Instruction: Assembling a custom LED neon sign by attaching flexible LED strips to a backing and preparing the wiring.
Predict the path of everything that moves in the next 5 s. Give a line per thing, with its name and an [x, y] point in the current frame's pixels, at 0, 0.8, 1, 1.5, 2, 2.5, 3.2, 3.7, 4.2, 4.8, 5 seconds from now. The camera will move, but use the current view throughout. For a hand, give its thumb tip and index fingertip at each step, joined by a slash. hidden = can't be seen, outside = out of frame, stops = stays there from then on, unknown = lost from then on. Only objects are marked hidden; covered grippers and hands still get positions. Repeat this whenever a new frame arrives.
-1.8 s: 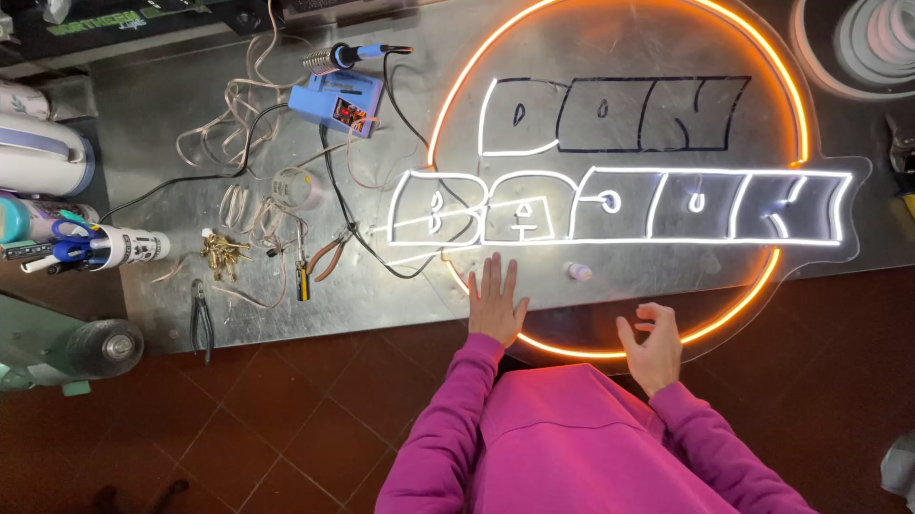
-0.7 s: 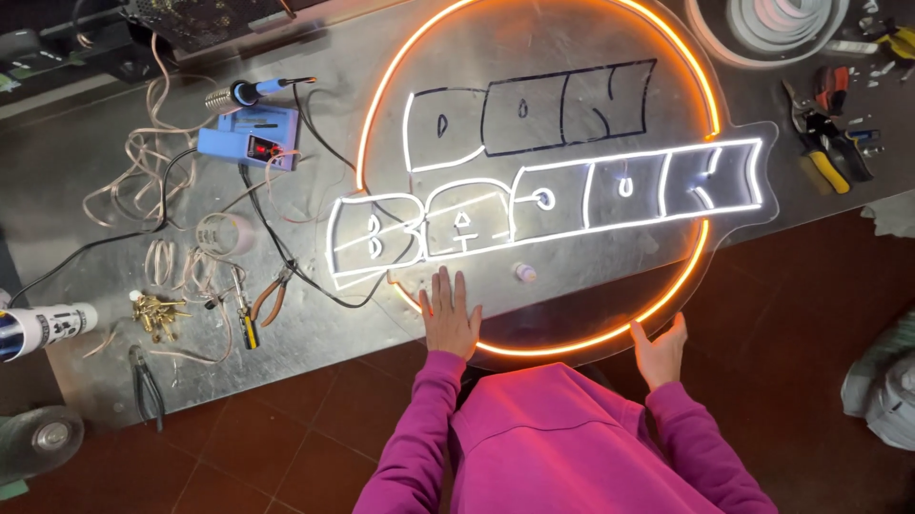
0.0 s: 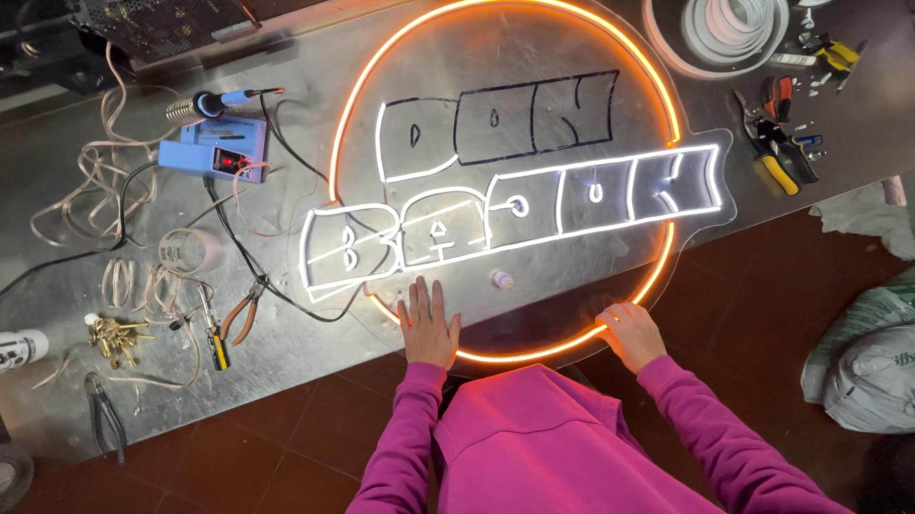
long arched orange LED strip: [479, 1] [479, 1] [479, 1] [479, 1] [479, 1] [479, 1] [479, 1] [479, 1] outside outside outside
right hand: [597, 334]/[601, 323] [606, 334]/[625, 315] [603, 344]/[616, 326] [637, 302]/[651, 292] [670, 261]/[676, 246] [697, 185]/[697, 178] [647, 76]/[653, 55] [579, 45]/[589, 6] [508, 27]/outside [406, 76]/[387, 59] [409, 80]/[386, 64]

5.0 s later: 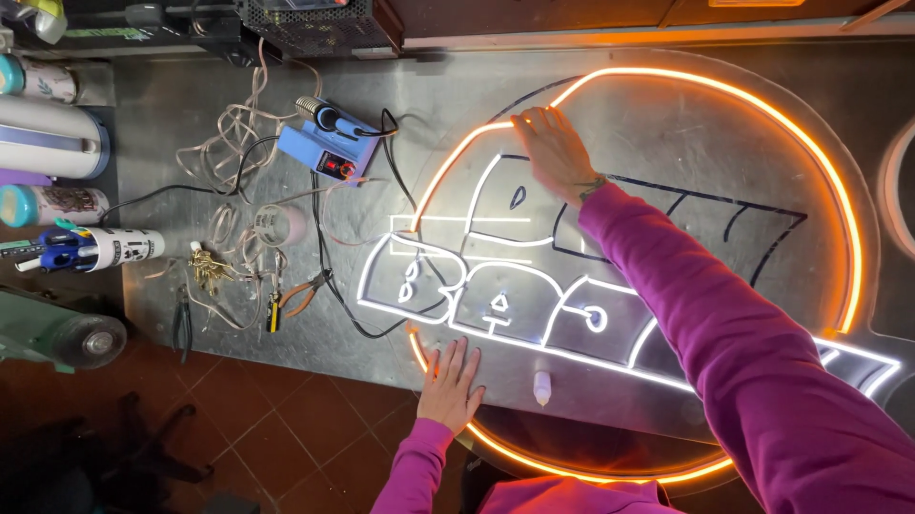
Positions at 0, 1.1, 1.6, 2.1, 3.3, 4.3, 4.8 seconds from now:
long arched orange LED strip: [662, 73] [651, 59] [651, 59] [651, 59] [649, 65] [648, 63] [637, 66]
left hand: [483, 386]/[476, 347] [455, 233]/[460, 215] [569, 145]/[557, 92] [502, 146]/[482, 145] [527, 133]/[537, 80] [536, 133]/[540, 79] [444, 148]/[430, 143]
right hand: [533, 141]/[516, 119] [543, 413]/[558, 359] [525, 386]/[537, 362] [526, 381]/[533, 359] [527, 388]/[536, 367] [526, 389]/[534, 369] [522, 380]/[531, 355]

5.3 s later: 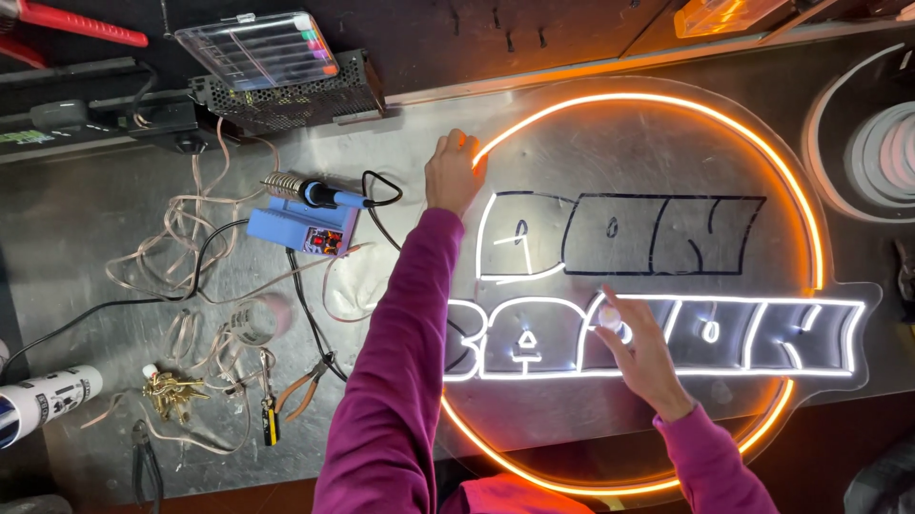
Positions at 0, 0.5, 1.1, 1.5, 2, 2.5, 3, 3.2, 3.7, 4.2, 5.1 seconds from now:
small glue bottle with yellow nozzle: [612, 320] [567, 169] [511, 143] [517, 140] [552, 153] [566, 142] [556, 146] [530, 148] [515, 148] [500, 152] [504, 149]
long arched orange LED strip: [626, 96] [626, 81] [595, 79] [585, 80] [610, 76] [626, 64] [617, 68] [618, 73] [603, 81] stops
left hand: [482, 158]/[473, 151] [492, 169]/[491, 165] [513, 192]/[494, 162] [510, 189]/[496, 165] [491, 152]/[459, 151] [427, 215]/[414, 176] [480, 193]/[469, 148] [481, 197]/[475, 155] [504, 189]/[488, 154] [494, 199]/[498, 164] [494, 198]/[496, 160]
right hand: [598, 325]/[603, 287] [552, 181]/[565, 160] [504, 155]/[503, 129] [509, 146]/[511, 126] [538, 163]/[543, 141] [552, 153]/[557, 135] [541, 155]/[549, 133] [522, 157]/[529, 134] [506, 158]/[512, 137] [502, 164]/[490, 143] [501, 157]/[499, 143]

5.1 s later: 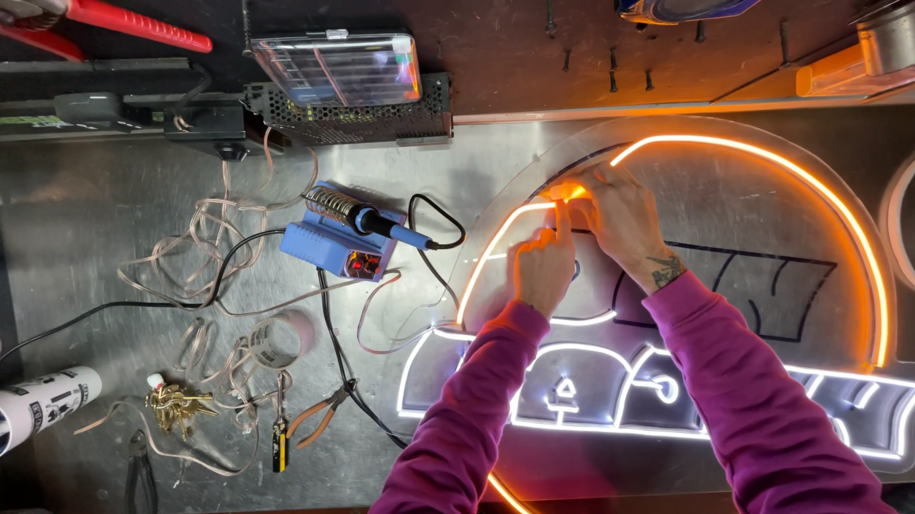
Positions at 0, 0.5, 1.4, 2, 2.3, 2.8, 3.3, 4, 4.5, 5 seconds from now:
small glue bottle with yellow nozzle: [575, 191] [608, 170] [657, 146] [671, 142] [694, 147] [701, 216] [693, 230] [682, 207] stops
long arched orange LED strip: [691, 138] [688, 139] [687, 137] [686, 140] [684, 139] [694, 133] [693, 109] stops
left hand: [553, 238]/[562, 200] [549, 240]/[559, 198] [549, 240]/[560, 196] [554, 241]/[550, 199] [557, 238]/[550, 196] [581, 224]/[581, 193] [601, 226]/[585, 186] [597, 231]/[582, 193] [618, 295]/[616, 257] [727, 442]/[723, 405]
right hand: [570, 200]/[570, 184] [602, 182]/[613, 165] [649, 162]/[663, 143] [674, 145]/[676, 129] [694, 163]/[700, 139] [693, 223]/[715, 207] [678, 247]/[729, 216] [780, 396]/[843, 372] unknown

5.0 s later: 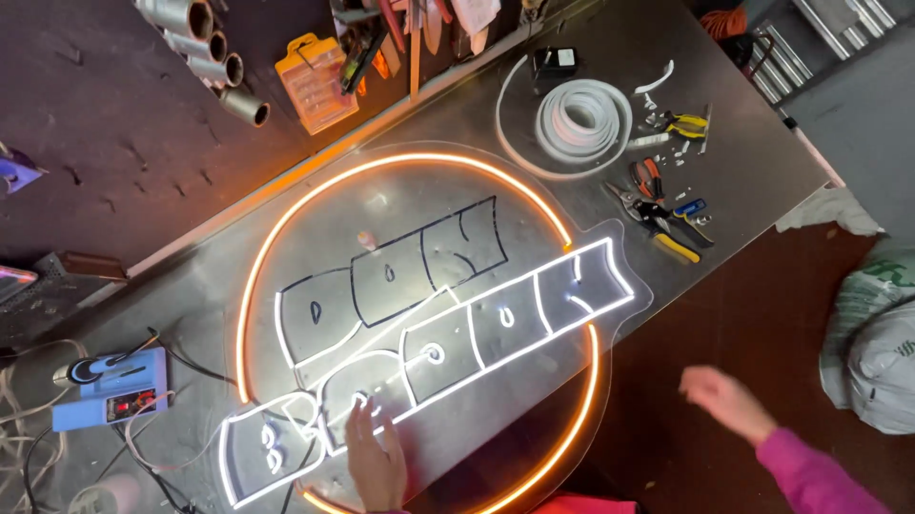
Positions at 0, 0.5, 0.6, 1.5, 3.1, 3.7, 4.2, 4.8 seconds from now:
orange-handled pliers: outside outside outside outside outside outside outside [202, 310]
left hand: [397, 411]/[380, 386] [441, 435]/[425, 414] [426, 457]/[409, 437] [368, 495]/[351, 475] outside outside outside [134, 504]/[110, 481]
right hand: [631, 482]/[652, 477] [595, 210]/[623, 200] [605, 188]/[633, 176] [570, 173]/[561, 160] unknown

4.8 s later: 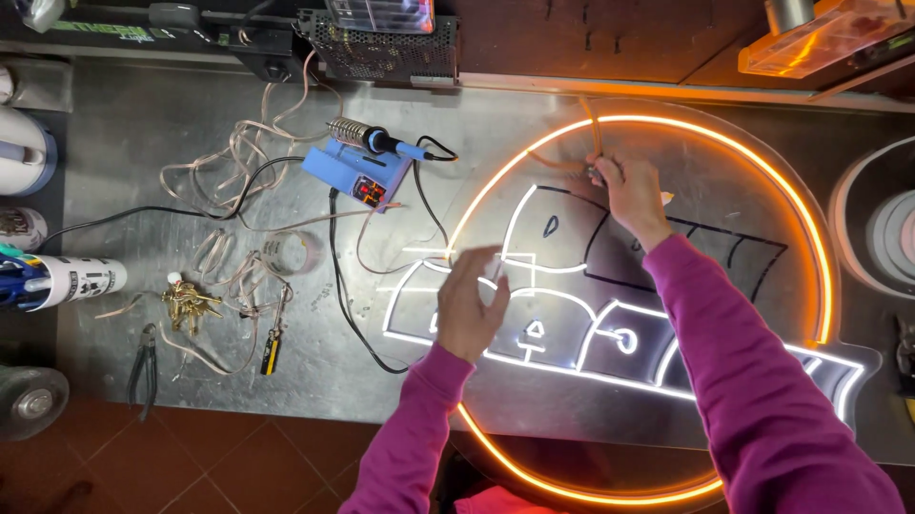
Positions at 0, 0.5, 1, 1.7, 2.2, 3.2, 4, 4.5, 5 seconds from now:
orange-handled pliers: [583, 154] [566, 142] [558, 142] [550, 158] [534, 162] [553, 136] [545, 134] [524, 140] [539, 144]
left hand: [502, 279]/[499, 245] [491, 364]/[498, 345] [497, 360]/[505, 340] [513, 312]/[522, 295] [502, 316]/[512, 302] [502, 323]/[512, 311] [493, 334]/[501, 323] [284, 372]/[277, 359] [159, 391]/[112, 376]
right hand: [592, 162]/[589, 176] [560, 167]/[577, 149] [573, 161]/[577, 143] [574, 121]/[577, 120] [539, 177]/[551, 155] [554, 163]/[544, 142] [547, 163]/[527, 141] [537, 167]/[510, 141] [506, 206]/[517, 198]

